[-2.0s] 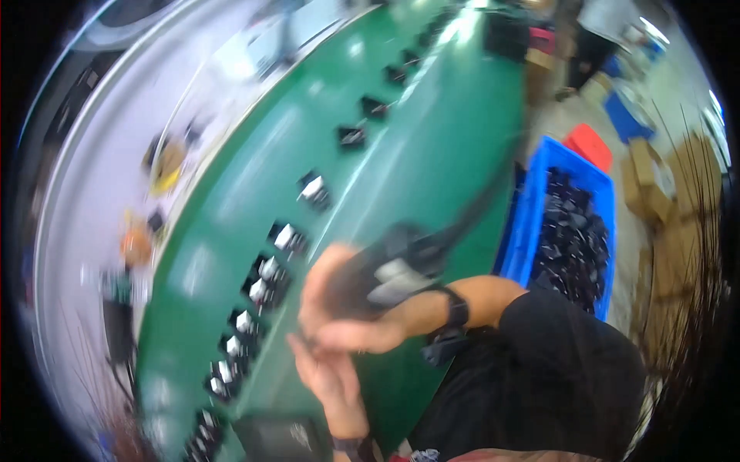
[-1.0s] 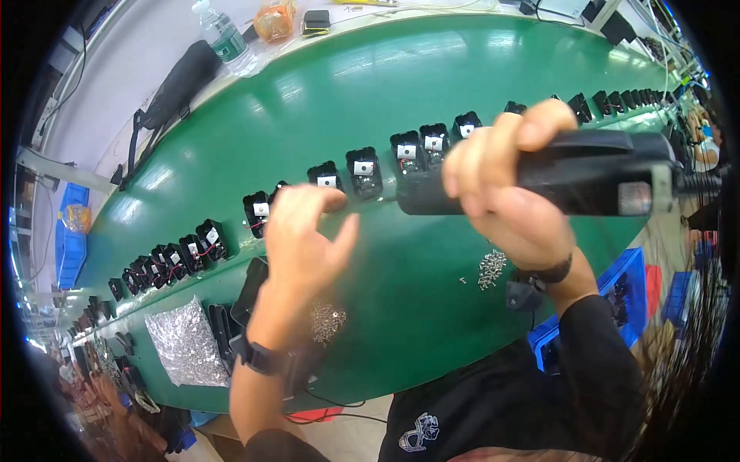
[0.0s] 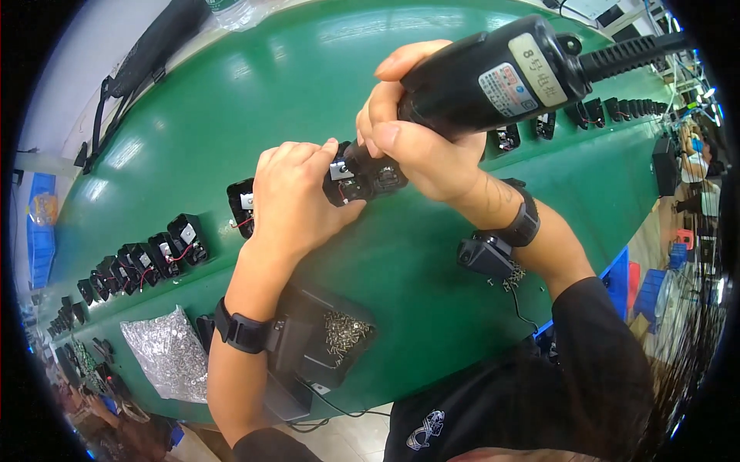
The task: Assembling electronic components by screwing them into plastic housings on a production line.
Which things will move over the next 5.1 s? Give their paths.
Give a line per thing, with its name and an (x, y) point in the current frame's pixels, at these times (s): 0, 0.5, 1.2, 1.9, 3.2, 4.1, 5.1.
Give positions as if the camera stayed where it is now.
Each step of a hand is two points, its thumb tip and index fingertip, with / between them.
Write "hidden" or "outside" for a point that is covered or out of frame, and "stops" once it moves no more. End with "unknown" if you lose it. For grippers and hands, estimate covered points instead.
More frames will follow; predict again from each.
black electric screwdriver: (468, 92) (467, 103) (441, 97) (402, 87) (600, 169) (644, 248) (672, 245)
black plastic housing with wired component: (343, 179) (341, 181) (332, 187) (326, 192) hidden hidden hidden
left hand: (347, 199)/(333, 148) (346, 202)/(331, 151) (341, 201)/(324, 150) (341, 198)/(321, 174) (500, 275)/(514, 246) (425, 214)/(437, 215) (484, 290)/(482, 266)
right hand: (376, 133)/(384, 65) (371, 148)/(380, 79) (345, 142)/(340, 78) (322, 163)/(313, 124) (578, 198)/(586, 161) (633, 266)/(638, 225) (688, 264)/(691, 213)

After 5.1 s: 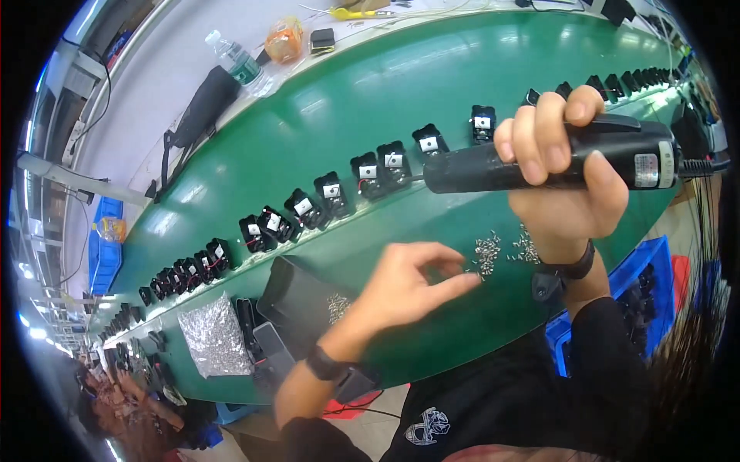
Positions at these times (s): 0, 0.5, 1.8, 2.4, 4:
black electric screwdriver: (567, 158) (419, 147) (288, 165) (513, 122) (558, 146)
left hand: (453, 269)/(452, 248) (344, 213)/(330, 171) (332, 219)/(313, 184) (463, 270)/(464, 248) (374, 211)/(398, 220)
right hand: (609, 171)/(584, 114) (370, 178)/(367, 136) (282, 194)/(284, 176) (478, 169)/(484, 144) (527, 177)/(527, 127)

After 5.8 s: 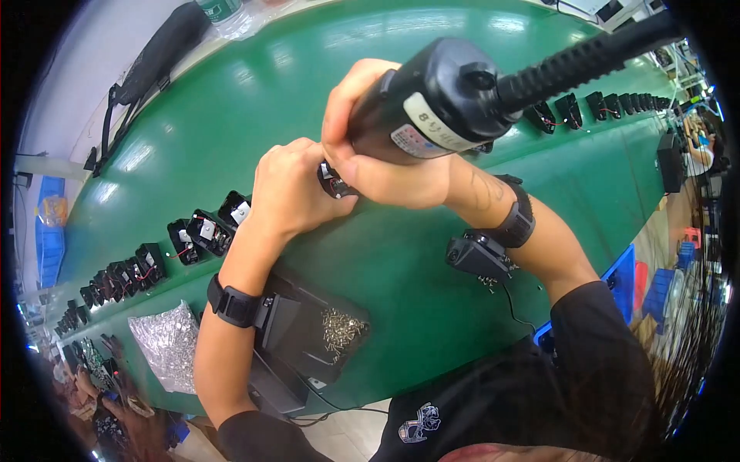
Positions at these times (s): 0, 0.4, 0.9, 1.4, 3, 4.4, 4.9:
black electric screwdriver: (419, 110) (453, 85) (670, 271) (664, 284) (493, 98) (460, 90) (458, 96)
black plastic housing with wired component: (335, 179) (447, 213) (628, 261) (628, 261) hidden hidden hidden
black plastic housing with wired component: hidden hidden (628, 271) (628, 271) (380, 167) (368, 167) (360, 170)
left hand: (346, 193)/(332, 165) (340, 196)/(328, 155) (469, 268)/(473, 260) (494, 250)/(500, 246) (362, 193)/(354, 138) (350, 197)/(342, 154) (348, 199)/(340, 147)
right hand: (340, 156)/(331, 121) (387, 143)/(393, 101) (641, 297)/(660, 247) (652, 320)/(680, 275) (405, 127)/(420, 98) (391, 134)/(386, 98) (388, 137)/(380, 100)

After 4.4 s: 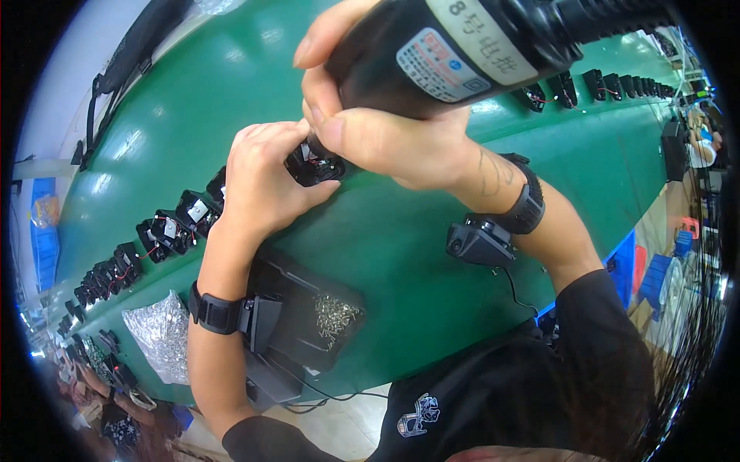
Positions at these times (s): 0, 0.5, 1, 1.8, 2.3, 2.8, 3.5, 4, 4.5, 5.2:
black electric screwdriver: (434, 55) (434, 63) (432, 47) (512, 97) (310, 97) (386, 83) (340, 63) (293, 94) (576, 117) (640, 173)
black plastic housing with wired component: (314, 162) (311, 161) (310, 161) (321, 144) (273, 196) (264, 185) (265, 185) (254, 188) (271, 178) hidden
left hand: (323, 180)/(312, 132) (321, 182)/(310, 125) (322, 183)/(308, 122) (317, 159)/(315, 147) (283, 196)/(265, 164) (275, 202)/(253, 149) (274, 204)/(254, 152) (274, 195)/(255, 170) (293, 201)/(252, 113) (394, 140)/(387, 66)
right hand: (339, 120)/(327, 72) (339, 122)/(323, 76) (317, 127)/(290, 83) (412, 155)/(419, 59) (285, 143)/(288, 71) (256, 175)/(245, 79) (228, 166)/(200, 91) (216, 192)/(193, 176) (536, 169)/(539, 68) (630, 175)/(640, 149)

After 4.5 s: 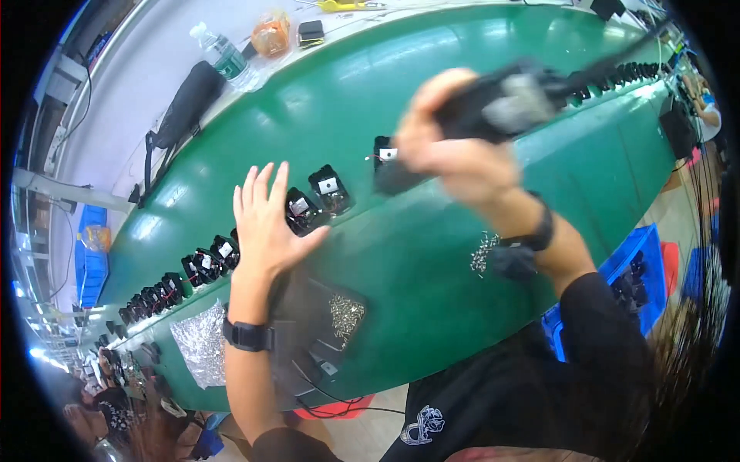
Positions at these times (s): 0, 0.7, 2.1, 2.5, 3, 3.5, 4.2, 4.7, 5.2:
black electric screwdriver: (480, 118) (610, 147) (543, 129) (543, 129) (543, 129) (521, 121) (544, 128) (542, 132) (594, 163)
left hand: (319, 229)/(284, 166) (393, 177)/(376, 121) (511, 117)/(494, 75) (502, 124)/(482, 80) (491, 127)/(471, 79) (503, 232)/(503, 187) (510, 225)/(508, 212) (497, 221)/(499, 216) (459, 193)/(461, 186)
right hand: (423, 158)/(415, 101) (593, 151)/(598, 124) (531, 109)/(517, 73) (498, 118)/(485, 78) (513, 87)/(510, 47) (524, 148)/(527, 103) (542, 151)/(552, 135) (540, 158)/(551, 134) (570, 185)/(586, 155)

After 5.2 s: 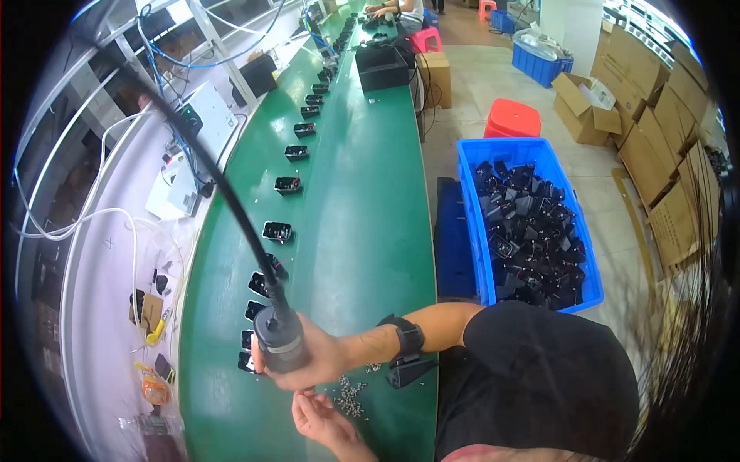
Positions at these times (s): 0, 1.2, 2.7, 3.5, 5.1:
black electric screwdriver: (281, 338) (364, 271) (330, 291) (313, 317) (218, 357)
left hand: (298, 398)/(297, 390) (417, 384)/(409, 363) (361, 370)/(357, 357) (364, 372)/(347, 370) (278, 393)/(243, 375)
right hand: (277, 382)/(259, 364) (342, 338)/(307, 300) (320, 327)/(299, 302) (306, 352)/(282, 327) (217, 382)/(200, 367)

